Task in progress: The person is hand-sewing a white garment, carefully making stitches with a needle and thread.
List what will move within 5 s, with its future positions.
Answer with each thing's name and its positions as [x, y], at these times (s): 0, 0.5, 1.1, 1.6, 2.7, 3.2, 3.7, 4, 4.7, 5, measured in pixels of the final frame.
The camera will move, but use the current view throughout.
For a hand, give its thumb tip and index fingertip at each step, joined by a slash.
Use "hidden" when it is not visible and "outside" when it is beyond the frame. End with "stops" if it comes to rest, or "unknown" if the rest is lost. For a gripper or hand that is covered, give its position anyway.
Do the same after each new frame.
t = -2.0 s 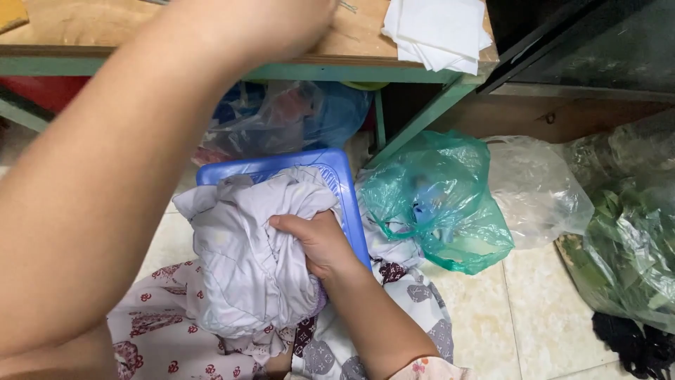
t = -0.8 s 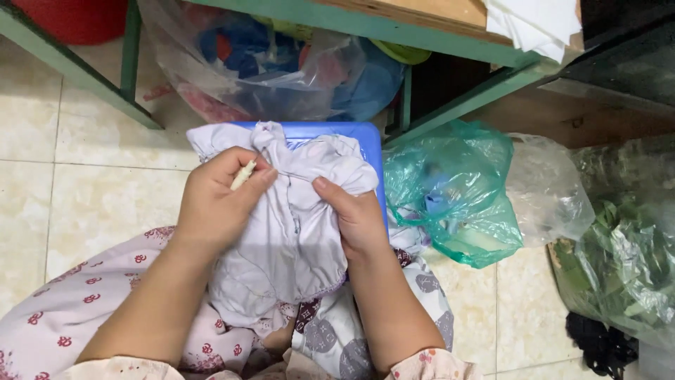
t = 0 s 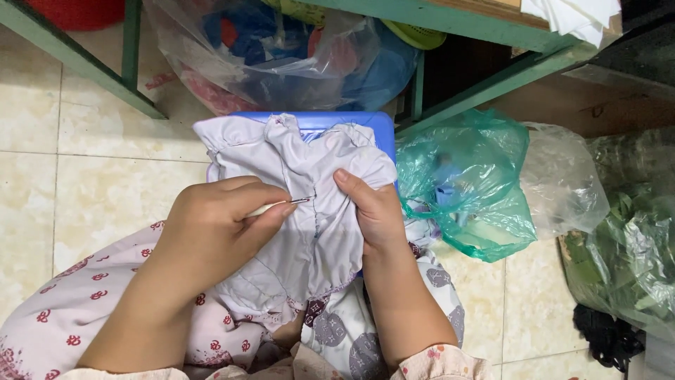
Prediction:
white-handled seam ripper: [272, 207] [276, 210] [271, 210] [271, 209] [279, 195] [242, 189] [278, 206] [278, 206] [281, 210] [275, 208]
left hand: [286, 210]/[288, 202] [289, 214]/[290, 205] [282, 215]/[284, 207] [288, 215]/[295, 210] [293, 197]/[300, 192] [268, 189]/[273, 188] [282, 212]/[284, 204] [280, 215]/[285, 206] [287, 216]/[291, 207] [279, 216]/[284, 207]
right hand: [342, 180]/[340, 154] [337, 183]/[337, 153] [339, 183]/[340, 154] [335, 184]/[336, 154] [313, 209]/[323, 168] [315, 206]/[324, 163] [323, 208]/[333, 161] stops

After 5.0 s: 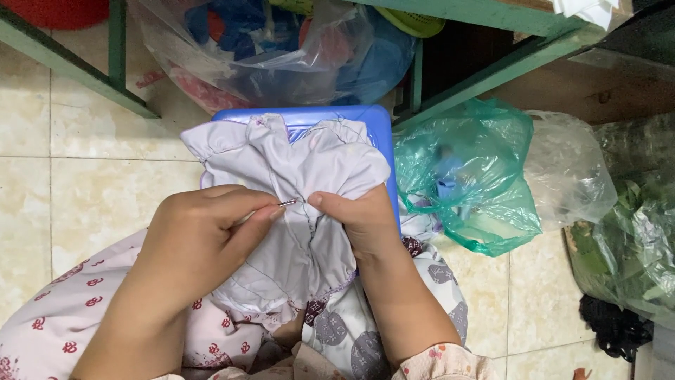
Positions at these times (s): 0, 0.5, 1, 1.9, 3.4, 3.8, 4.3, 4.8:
white-handled seam ripper: [266, 209] [269, 209] [259, 213] [258, 212] [259, 208] [255, 210] [263, 200] [234, 185]
left hand: [270, 217]/[275, 207] [273, 216]/[277, 208] [273, 218]/[279, 210] [278, 216]/[285, 208] [275, 212]/[279, 204] [279, 214]/[285, 210] [280, 211]/[281, 191] [271, 183]/[275, 174]

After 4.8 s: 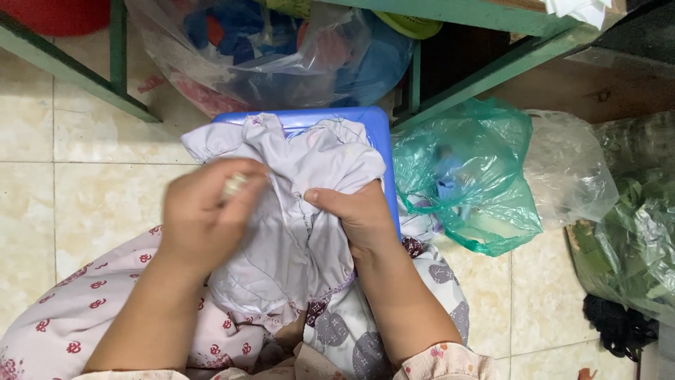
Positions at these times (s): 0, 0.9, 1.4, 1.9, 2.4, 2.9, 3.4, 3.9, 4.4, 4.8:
white-handled seam ripper: [234, 185] [215, 167] [274, 189] [267, 190] [283, 202] [282, 200] [277, 201] stops
left hand: [271, 183]/[274, 174] [236, 161]/[242, 146] [295, 183]/[294, 192] [277, 194]/[281, 187] [291, 199]/[303, 187] [289, 200]/[303, 191] [284, 202]/[301, 195] [289, 192]/[309, 188] [285, 200]/[305, 197] [286, 200]/[306, 197]
right hand: [312, 195]/[322, 162] [311, 192]/[320, 155] [295, 213]/[304, 167] [337, 176]/[335, 149] [339, 180]/[336, 150] [336, 183]/[335, 150] stops

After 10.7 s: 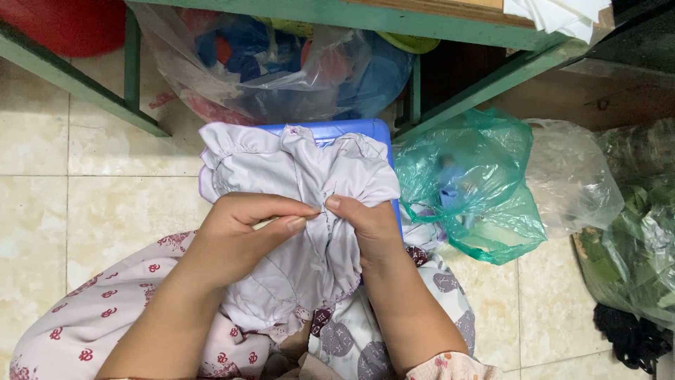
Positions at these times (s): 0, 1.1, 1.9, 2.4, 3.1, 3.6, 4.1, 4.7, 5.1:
white-handled seam ripper: [268, 223] [264, 227] [268, 226] [274, 224] [278, 220] [237, 216] [282, 223] [275, 225] [271, 226]
left hand: [297, 222]/[311, 212] [296, 226]/[310, 215] [295, 222]/[311, 213] [296, 218]/[314, 208] [305, 219]/[316, 209] [271, 204]/[279, 191] [291, 232]/[301, 216] stops
right hand: [336, 199]/[343, 166] [337, 198]/[342, 165] [339, 198]/[344, 165] [338, 198]/[342, 166] [331, 217]/[336, 175] [327, 220]/[331, 178] [335, 209]/[334, 174] stops

